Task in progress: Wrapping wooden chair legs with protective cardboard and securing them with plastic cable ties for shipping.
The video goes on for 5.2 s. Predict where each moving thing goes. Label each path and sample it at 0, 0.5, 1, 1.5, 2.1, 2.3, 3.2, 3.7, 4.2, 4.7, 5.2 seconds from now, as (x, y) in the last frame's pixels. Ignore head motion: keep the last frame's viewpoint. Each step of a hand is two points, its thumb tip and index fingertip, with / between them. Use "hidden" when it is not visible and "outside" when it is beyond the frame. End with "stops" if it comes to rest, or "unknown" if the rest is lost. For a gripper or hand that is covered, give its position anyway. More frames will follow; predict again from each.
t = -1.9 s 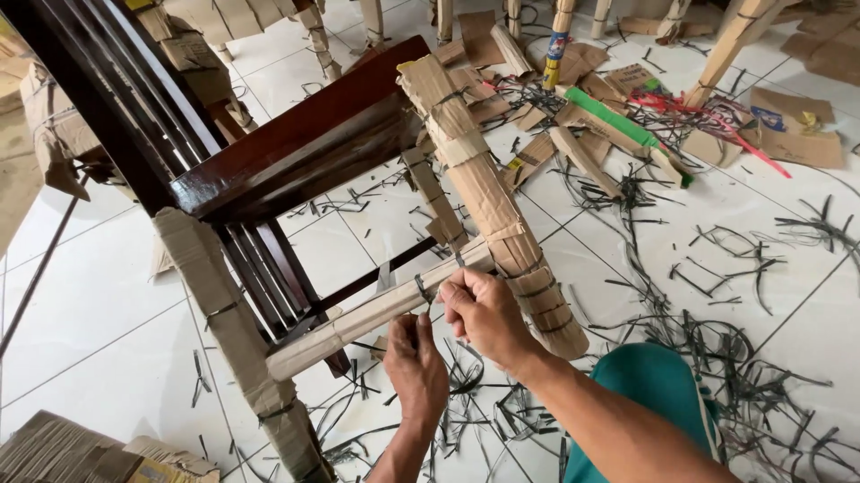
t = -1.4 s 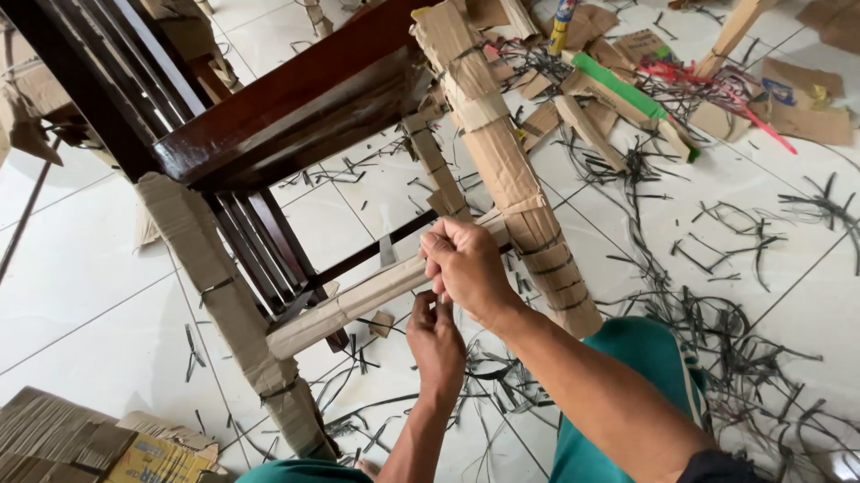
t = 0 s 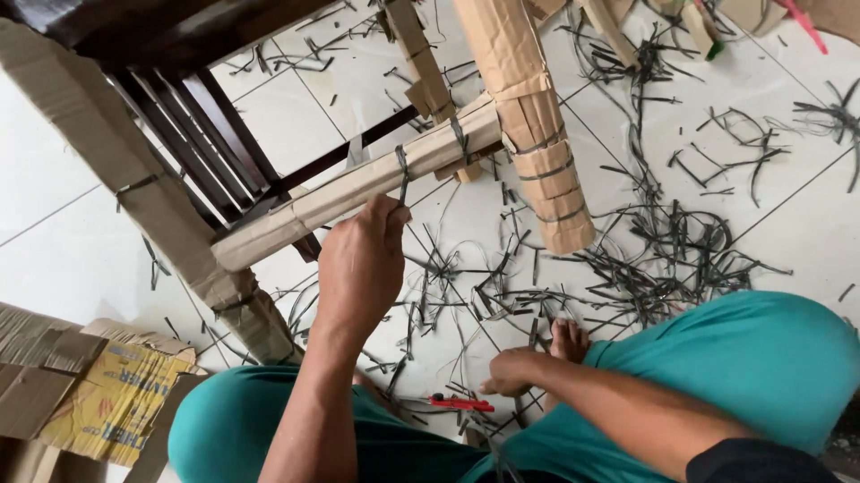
red utility knife: (461, 402) (452, 408) (488, 349) (489, 239) (421, 200) (429, 210) (424, 381) stops
black plastic tie strand: (402, 199) (412, 195) (407, 189) (402, 197) (408, 206) (401, 203) (307, 271) (329, 279) (367, 261) (345, 247) (341, 238)
left hand: (397, 214)/(399, 223) (413, 206)/(415, 218) (399, 213)/(404, 216) (392, 217)/(400, 234) (400, 217)/(402, 243) (393, 224)/(408, 232) (267, 208)/(284, 206) (254, 207)/(271, 213) (368, 242)/(375, 245) (309, 232)/(299, 196) (285, 174)/(291, 177)
right hand: (477, 390)/(508, 389) (463, 423)/(472, 402) (490, 364)/(498, 354) (500, 266)/(493, 265) (433, 230)/(430, 227) (437, 238)/(432, 237) (456, 285)/(443, 276) (380, 302)/(392, 331) (368, 285)/(363, 284) (354, 257)/(335, 258) (336, 218)/(338, 234)

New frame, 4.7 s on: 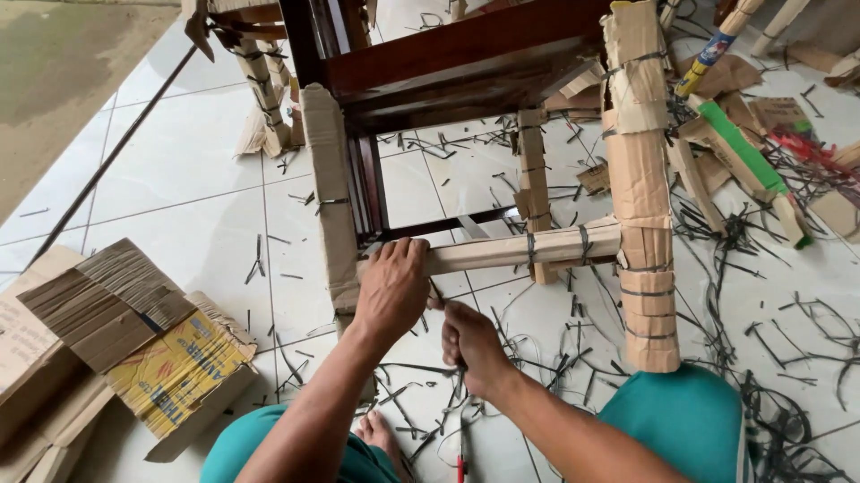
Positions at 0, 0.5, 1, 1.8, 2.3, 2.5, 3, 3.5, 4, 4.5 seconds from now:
black plastic tie strand: (442, 305) (446, 295) (453, 282) (447, 290) (445, 294) (443, 294) (450, 289) (446, 294) (439, 290) (441, 285)
left hand: (417, 283)/(421, 252) (428, 232)/(421, 235) (438, 237)/(432, 241) (436, 261)/(437, 262) (440, 292)/(440, 309) (440, 291)/(442, 308) (449, 301)/(450, 311) (434, 303)/(440, 306) (433, 295)/(433, 294) (433, 292)/(424, 271)
right hand: (448, 316)/(430, 311) (445, 278)/(446, 291) (445, 266)/(445, 284) (458, 305)/(433, 305) (445, 317)/(443, 333) (445, 323)/(438, 350) (452, 278)/(442, 294) (451, 298)/(445, 292) (454, 311)/(438, 285) (462, 296)/(450, 271)

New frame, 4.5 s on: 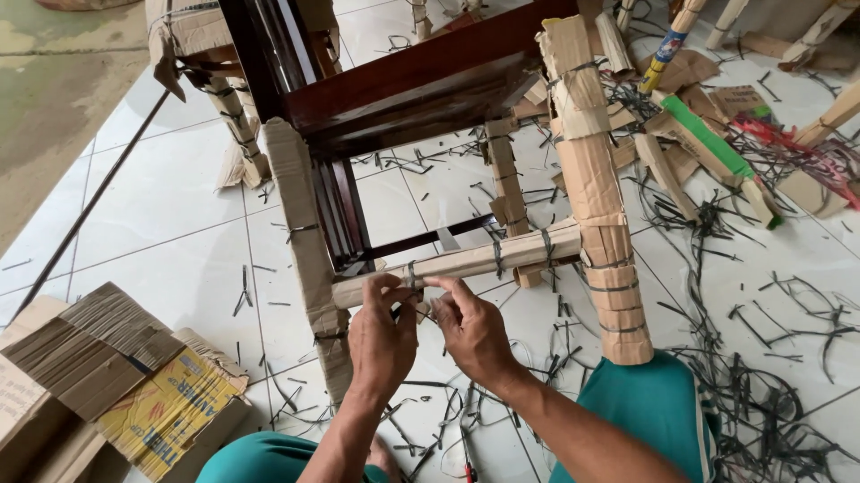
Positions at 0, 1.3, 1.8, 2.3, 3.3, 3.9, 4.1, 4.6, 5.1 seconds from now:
black plastic tie strand: (417, 295) (420, 294) (420, 292) (420, 296) (422, 305) (430, 282) (424, 279) (460, 283) (427, 288)
left hand: (411, 303)/(400, 283) (409, 306)/(405, 284) (401, 290)/(400, 292) (405, 268)/(389, 274) (385, 279)/(401, 310) (462, 271)/(458, 283) (441, 243)/(457, 266) (421, 297)/(428, 281) (420, 285)/(426, 283)
right hand: (437, 304)/(424, 281) (422, 302)/(423, 296) (437, 300)/(436, 317) (432, 309)/(429, 319) (432, 307)/(423, 312) (427, 288)/(420, 290) (430, 281)/(420, 291) (434, 283)/(428, 296) (429, 307)/(433, 313)

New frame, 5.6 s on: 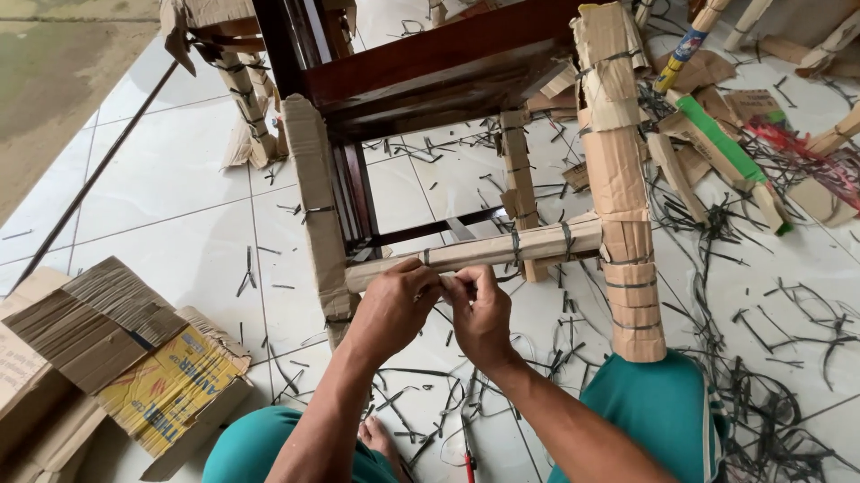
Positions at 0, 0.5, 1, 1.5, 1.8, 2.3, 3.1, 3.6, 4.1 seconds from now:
black plastic tie strand: (442, 278) (430, 275) (431, 277) (432, 278) (430, 283) (431, 286) (425, 281) (437, 320) (421, 339)
left hand: (436, 292)/(440, 287) (424, 284)/(413, 256) (426, 296)/(420, 254) (418, 299)/(404, 249) (409, 294)/(397, 251) (435, 301)/(434, 299) (401, 270)/(415, 280) (424, 282)/(434, 287) (422, 280)/(426, 293)
right hand: (452, 279)/(458, 282) (434, 290)/(426, 278) (434, 285)/(426, 275) (436, 285)/(430, 278) (437, 291)/(429, 285) (433, 296)/(425, 293) (445, 282)/(438, 286) (438, 343)/(435, 359) (476, 472)/(502, 480)

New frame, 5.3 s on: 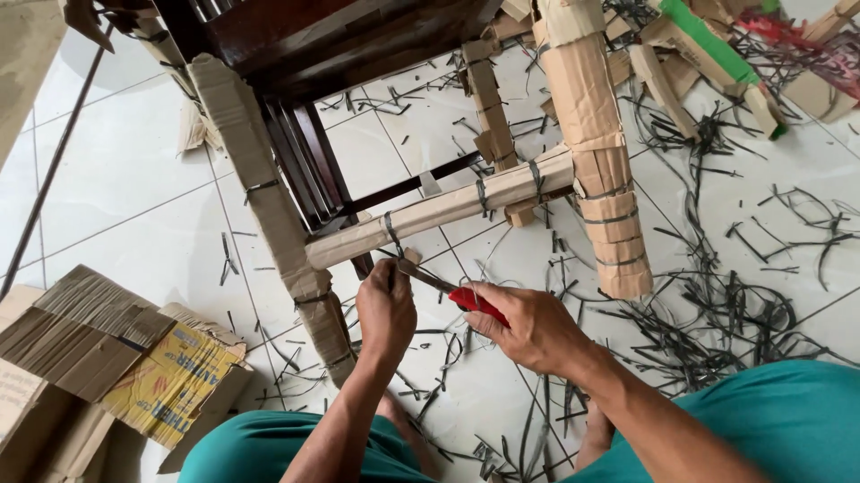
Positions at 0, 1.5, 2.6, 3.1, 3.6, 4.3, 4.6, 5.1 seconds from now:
red utility knife: (464, 297) (445, 410) stops
black plastic tie strand: (398, 259) (397, 288) (364, 253) (363, 250) (347, 236) (349, 234) stops
left hand: (399, 270)/(409, 269) (382, 274)/(379, 269) (304, 193)/(313, 197) (351, 213)/(348, 221) (348, 215)/(352, 222) (345, 247)/(349, 216) (344, 251)/(350, 236) (348, 254)/(351, 236)
right hand: (466, 310)/(467, 291) (441, 362)/(423, 325) (407, 297)/(410, 302) (369, 249)/(367, 264) (356, 275)/(357, 287) (349, 242)/(351, 239) (358, 241)/(371, 231) (356, 238)/(359, 235)

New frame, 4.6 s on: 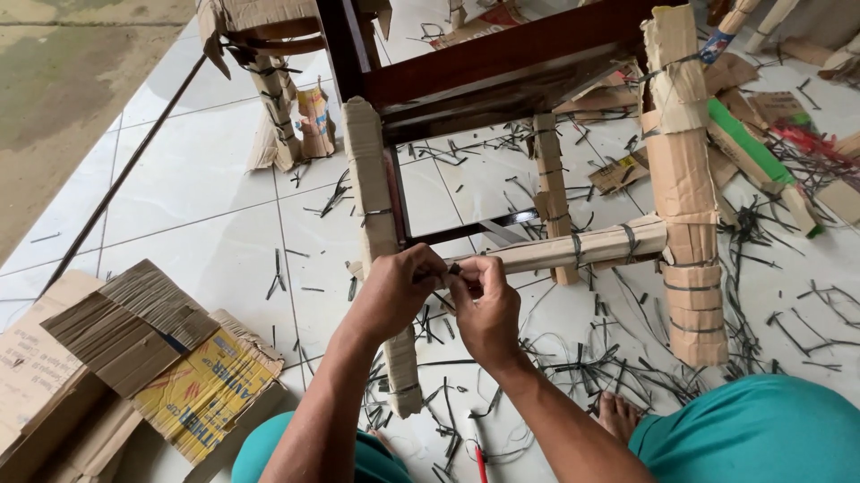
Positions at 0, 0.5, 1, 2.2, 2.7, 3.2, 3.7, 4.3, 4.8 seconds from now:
black plastic tie strand: (453, 270) (452, 268) (444, 279) stops
left hand: (436, 283)/(444, 270) (446, 287)/(447, 271) (443, 268)/(445, 271) (434, 300)/(443, 292) (430, 286)/(438, 289) (426, 282)/(435, 286) (425, 267)/(426, 268) (433, 267)/(432, 267) (431, 260)/(430, 256)
right hand: (450, 276)/(464, 269) (453, 273)/(456, 271) (450, 285)/(450, 277) (450, 292)/(443, 295) (454, 291)/(449, 304) (459, 295)/(458, 280) (458, 302)/(452, 290) (438, 290)/(439, 305) (445, 310)/(447, 310)

